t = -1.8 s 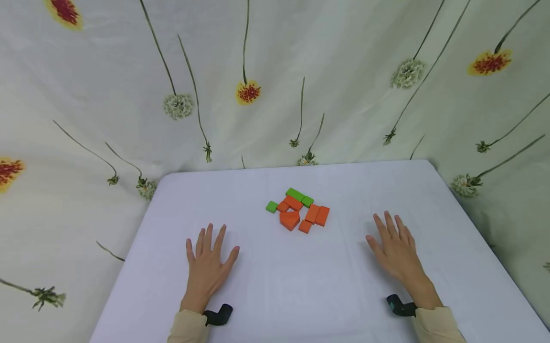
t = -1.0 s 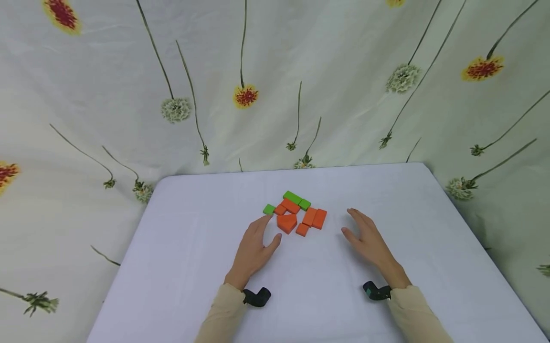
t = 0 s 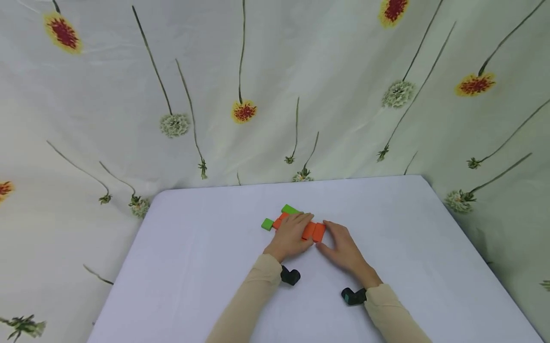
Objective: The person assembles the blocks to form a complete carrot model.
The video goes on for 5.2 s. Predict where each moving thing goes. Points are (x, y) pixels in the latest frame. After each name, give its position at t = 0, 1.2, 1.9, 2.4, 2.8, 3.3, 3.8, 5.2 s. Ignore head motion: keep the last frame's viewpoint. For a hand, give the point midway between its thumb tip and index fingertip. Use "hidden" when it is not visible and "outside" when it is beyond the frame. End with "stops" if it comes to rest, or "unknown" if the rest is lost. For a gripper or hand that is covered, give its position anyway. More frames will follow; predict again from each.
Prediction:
orange rectangular block: (308, 231) (310, 235) (309, 232) (291, 249) (282, 263) (278, 270) stops
orange rectangular block: (319, 232) (322, 231) (324, 233) (325, 241) (312, 256) (297, 265) (290, 269) (289, 269)
left hand: (301, 225) (301, 233) (301, 230) (284, 249) (276, 262) (272, 267) stops
right hand: (309, 232) (312, 230) (315, 233) (314, 241) (301, 255) (285, 264) (281, 269) (285, 241)

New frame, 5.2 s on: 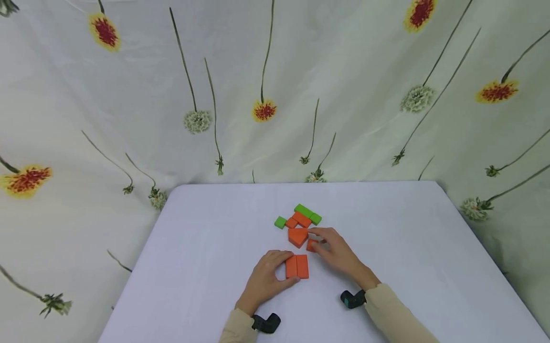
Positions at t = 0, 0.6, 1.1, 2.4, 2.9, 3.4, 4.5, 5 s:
orange rectangular block: (298, 232) (301, 234) (314, 232) (328, 235) (332, 237) (328, 245) (314, 266) (313, 265)
right hand: (299, 238) (298, 237) (308, 236) (313, 235) (319, 236) (315, 244) (302, 264) (302, 264)

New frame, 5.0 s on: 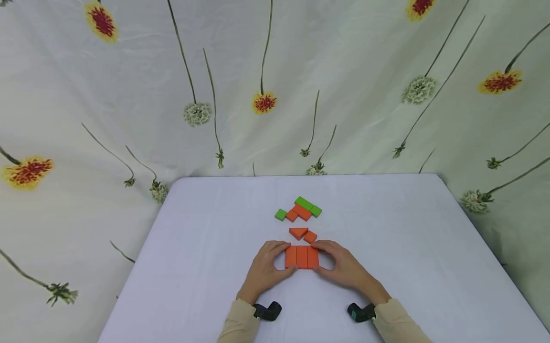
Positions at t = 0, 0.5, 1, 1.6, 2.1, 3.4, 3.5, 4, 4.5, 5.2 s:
orange rectangular block: (302, 212) (302, 212) (302, 212) (302, 212) (302, 213) (316, 226) (318, 227) (324, 231) (327, 235) (330, 246)
right hand: (302, 256) (300, 256) (302, 246) (300, 223) (298, 219) (308, 232) (309, 233) (311, 235) (312, 233) (314, 244)

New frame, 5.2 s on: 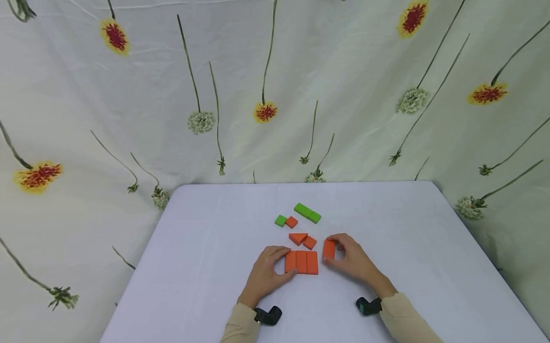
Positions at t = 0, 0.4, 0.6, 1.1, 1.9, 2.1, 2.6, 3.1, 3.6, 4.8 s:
orange rectangular block: (329, 251) (325, 258) (325, 261) (323, 260) (321, 260) (322, 258) (326, 242) (321, 241) (314, 239) (314, 239)
orange square block: (309, 243) (309, 243) (309, 243) (309, 243) (309, 243) (309, 243) (309, 243) (309, 242) (312, 245) (296, 278)
right hand: (314, 249) (309, 257) (308, 261) (306, 262) (307, 263) (309, 261) (315, 245) (298, 241) (300, 245) (285, 279)

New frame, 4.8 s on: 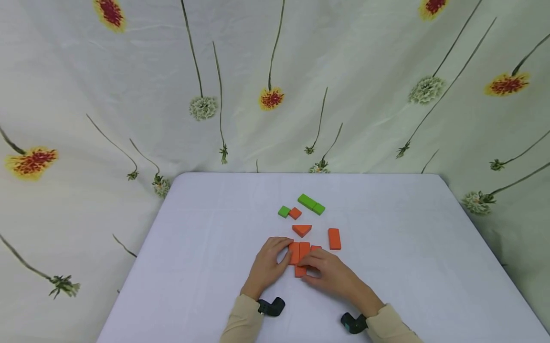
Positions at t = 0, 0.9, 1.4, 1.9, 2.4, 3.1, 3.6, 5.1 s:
orange square block: (295, 213) (295, 213) (295, 213) (295, 213) (293, 214) (301, 214) (309, 232) (312, 271)
right hand: (289, 272) (304, 256) (299, 246) (291, 218) (284, 216) (291, 215) (300, 233) (304, 273)

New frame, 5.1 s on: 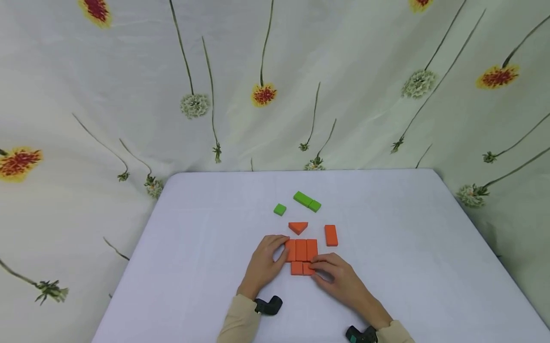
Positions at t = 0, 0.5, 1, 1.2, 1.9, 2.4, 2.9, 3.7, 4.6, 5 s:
orange rectangular block: (331, 235) (331, 235) (331, 235) (331, 235) (331, 235) (332, 234) (332, 236) (320, 249) (307, 289) (305, 288)
right hand: (300, 271) (299, 270) (290, 272) (291, 270) (300, 255) (319, 235) (320, 236) (312, 246) (301, 282) (299, 283)

